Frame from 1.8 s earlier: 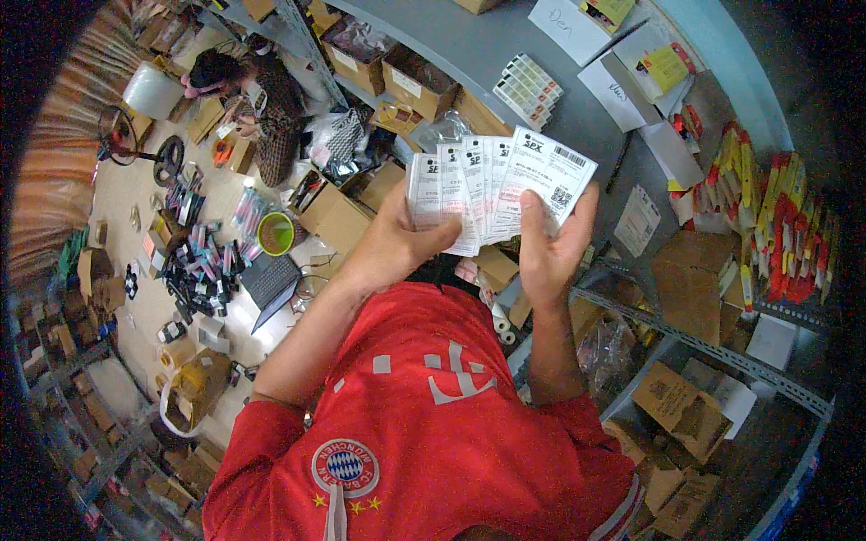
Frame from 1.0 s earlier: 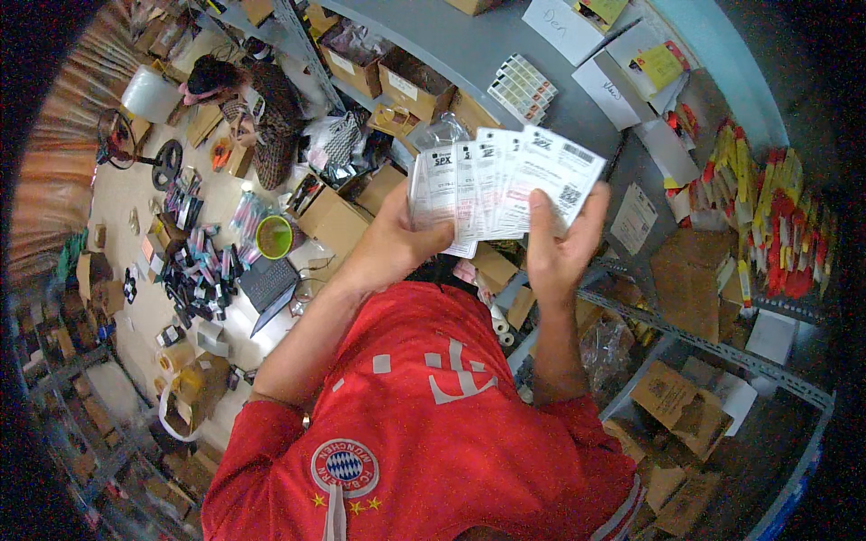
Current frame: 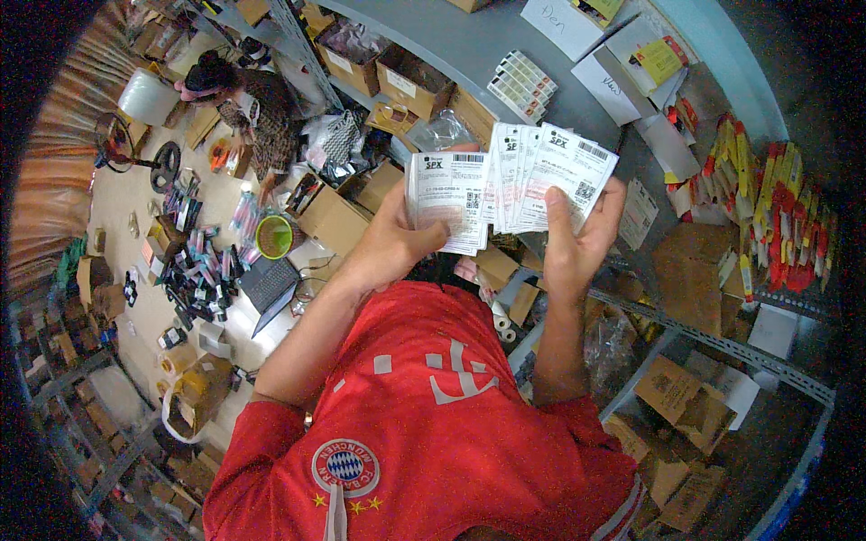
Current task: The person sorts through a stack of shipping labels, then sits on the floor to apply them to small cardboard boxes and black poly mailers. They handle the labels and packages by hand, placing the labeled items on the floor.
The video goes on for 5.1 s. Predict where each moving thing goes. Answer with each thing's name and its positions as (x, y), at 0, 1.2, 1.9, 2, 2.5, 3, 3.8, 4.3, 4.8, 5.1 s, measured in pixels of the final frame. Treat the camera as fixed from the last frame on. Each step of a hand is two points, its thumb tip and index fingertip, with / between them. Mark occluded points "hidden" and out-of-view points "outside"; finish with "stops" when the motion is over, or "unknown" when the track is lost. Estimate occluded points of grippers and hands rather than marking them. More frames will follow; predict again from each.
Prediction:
stack of shipping labels: (503, 185) (492, 194) (478, 190) (481, 189) (506, 196) (487, 199) (487, 198) (502, 197) (491, 196) (482, 194)
left hand: (455, 232)/(462, 167) (462, 230)/(456, 180) (455, 232)/(460, 175) (454, 236)/(461, 174) (454, 231)/(467, 161) (463, 228)/(462, 180) (451, 238)/(455, 186) (458, 236)/(460, 183) (461, 226)/(457, 186) (467, 217)/(461, 185)
right hand: (552, 192)/(584, 171) (521, 206)/(534, 176) (498, 192)/(510, 174) (508, 188)/(521, 171) (557, 196)/(570, 166) (514, 204)/(526, 169) (521, 200)/(534, 170) (558, 193)/(568, 168) (523, 199)/(542, 172) (506, 208)/(526, 184)

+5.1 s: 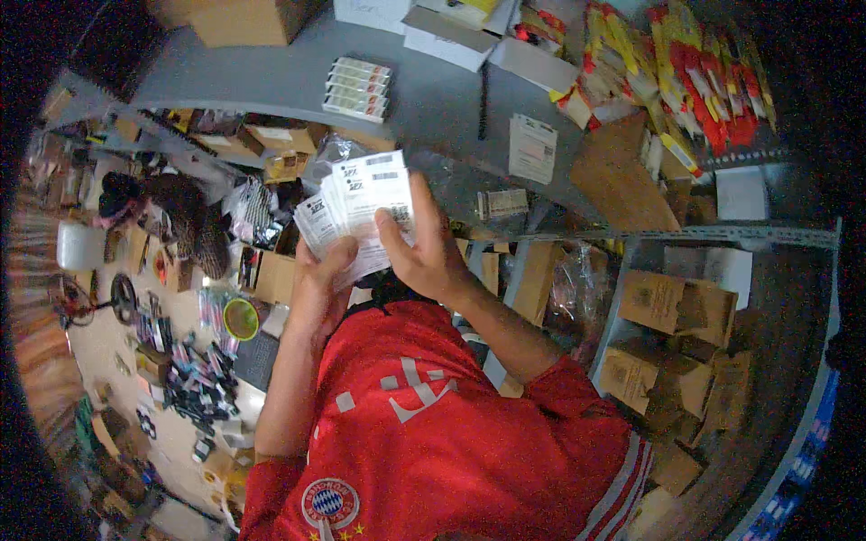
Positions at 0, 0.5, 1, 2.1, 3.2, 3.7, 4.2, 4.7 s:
stack of shipping labels: (356, 214) (424, 204) (457, 192) (430, 204) (408, 236) (397, 242) (363, 232) (338, 264)
small pile of shipping labels: (532, 147) (532, 147) (532, 147) (532, 147) (512, 165) hidden hidden hidden
left hand: (353, 241)/(341, 213) (394, 228)/(394, 202) (440, 213)/(425, 181) (398, 204)/(413, 193) (407, 228)/(417, 197) (391, 206)/(419, 206) (350, 216)/(368, 200) (308, 251)/(339, 231)
right hand: (380, 216)/(390, 183) (460, 198)/(463, 176) (522, 180)/(535, 160) (458, 204)/(476, 161) (514, 192)/(506, 145) (418, 231)/(409, 200) (367, 248)/(366, 202) (365, 110)/(361, 59)

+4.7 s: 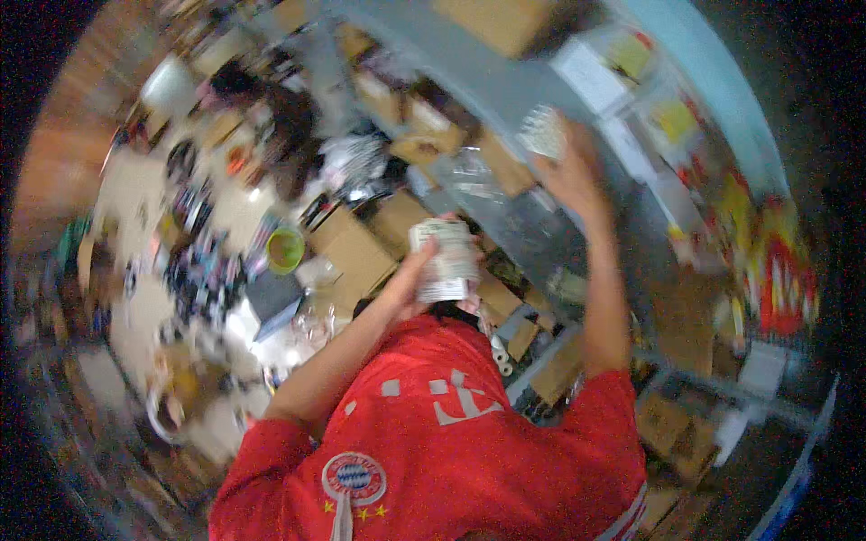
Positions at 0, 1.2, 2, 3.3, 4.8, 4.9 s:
stack of shipping labels: (442, 260) (306, 319) (161, 396) (74, 316) (95, 326) (100, 321)
bunch of small white product boxes: (543, 133) (275, 219) (180, 326) (86, 281) (121, 329) (124, 323)
left hand: (429, 234)/(455, 233) (281, 312)/(296, 282) (149, 395)/(157, 371) (69, 311)/(75, 302) (95, 322)/(100, 324) (99, 318)/(105, 320)
right hand: (536, 153)/(556, 111) (276, 207)/(274, 197) (177, 315)/(184, 314) (87, 276)/(92, 279) (122, 333)/(128, 330) (126, 330)/(132, 328)

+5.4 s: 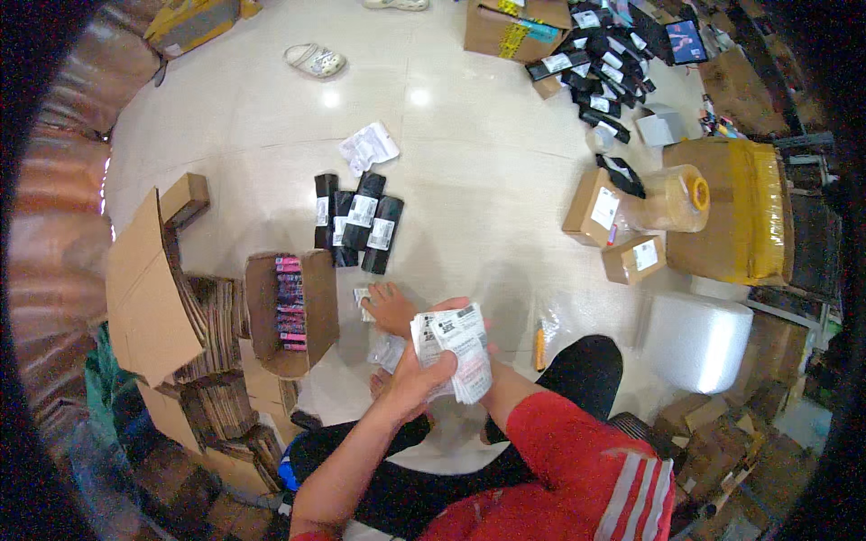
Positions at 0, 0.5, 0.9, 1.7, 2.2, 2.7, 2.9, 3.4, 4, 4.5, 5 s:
stack of shipping labels: (452, 352) (465, 278) (490, 266) (508, 249) (515, 245) (518, 248) (510, 254) (516, 250) (516, 251) (539, 270) (486, 319)
single shipping label: hidden hidden hidden hidden hidden hidden hidden hidden hidden (525, 271) (482, 320)
left hand: (458, 353)/(464, 301) (472, 265)/(470, 228) (496, 248)/(497, 220) (505, 266)/(506, 210) (516, 260)/(512, 207) (503, 276)/(519, 204) (508, 276)/(520, 204) (514, 268)/(524, 206) (501, 240)/(506, 228) (533, 275)/(525, 225) (481, 326)/(493, 294)
right hand: (375, 314)/(386, 296) (474, 244)/(465, 236) (503, 258)/(502, 229) (532, 240)/(539, 224) (544, 238)/(540, 226) (565, 235)/(584, 213) (588, 228)/(615, 202) (532, 253)/(545, 232) (524, 249)/(550, 208) (653, 272)/(652, 233) (625, 275)/(647, 243)

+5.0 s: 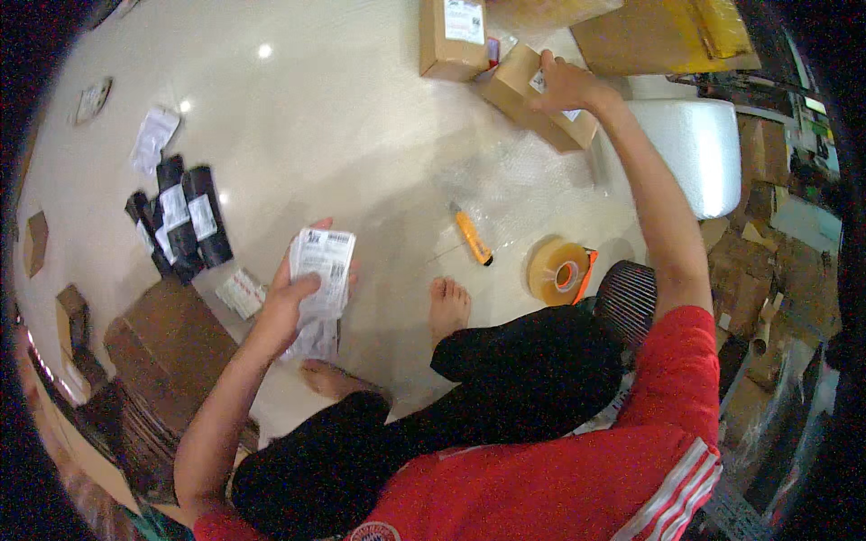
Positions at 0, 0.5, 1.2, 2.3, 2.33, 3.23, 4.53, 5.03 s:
stack of shipping labels: (321, 273) (345, 292) (358, 295) (424, 274) stops
small cardboard box with label: (541, 97) (354, 156) (361, 166) stops
single shipping label: (323, 273) (348, 291) (367, 261) (402, 216) (401, 217) (413, 248) (406, 247) (406, 257)
left hand: (321, 285)/(327, 227) (343, 310)/(355, 248) (362, 299)/(372, 266) (345, 196)/(349, 181) (355, 198)/(359, 184) (376, 214)/(386, 216) (383, 221)/(402, 218) (408, 256)/(419, 252)
right hand: (528, 105)/(543, 55) (341, 167)/(344, 111) (369, 239)/(366, 228) (396, 207)/(390, 197) (393, 208)/(387, 198) (398, 233)/(391, 217) (390, 231)/(379, 214) (401, 229)/(395, 219)

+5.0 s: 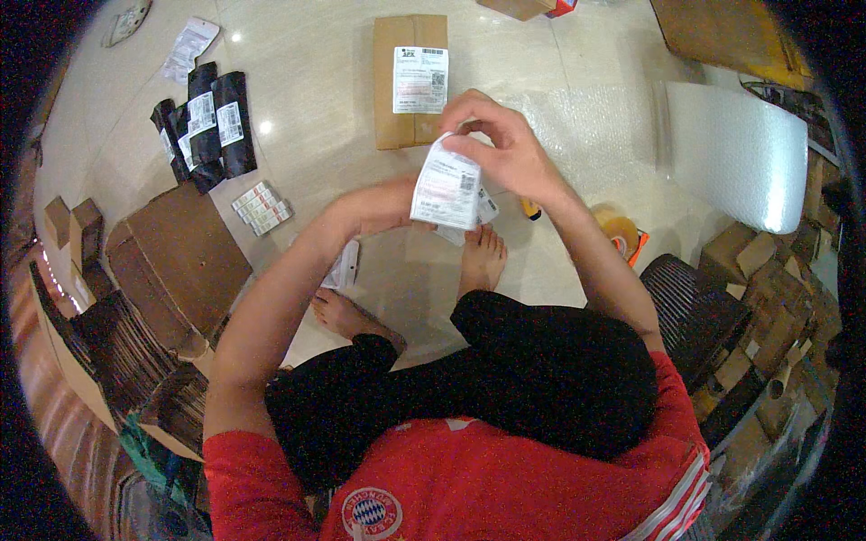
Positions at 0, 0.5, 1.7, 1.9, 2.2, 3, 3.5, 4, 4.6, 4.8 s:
small cardboard box with label: (411, 81) (411, 81) (411, 81) (411, 81) (411, 81) (411, 81) (411, 81) (411, 81) (407, 60) (409, 76)
single shipping label: (448, 184) (451, 130) (412, 84) (411, 84) (412, 83) (413, 84) (414, 84) (419, 81) (424, 70) (438, 72)
white label backing paper: hidden hidden (453, 99) (451, 99) (452, 99) (454, 100) hidden hidden (457, 118) (517, 100)
left hand: (451, 184)/(463, 186) (442, 134)/(439, 133) (412, 96)/(411, 107) (411, 96)/(408, 107) (412, 96)/(408, 108) (410, 95)/(408, 110) (398, 196)/(393, 182) (394, 196)/(389, 190) (427, 129)/(432, 103) (456, 138)/(465, 96)
right hand: (447, 147)/(442, 135) (455, 107)/(438, 88) (473, 62)/(440, 41) (470, 64)/(436, 44) (470, 64)/(434, 45) (417, 26)/(387, 39) (419, 34)/(393, 43) (478, 37)/(457, 27) (462, 118)/(455, 103) (525, 93)/(516, 89)

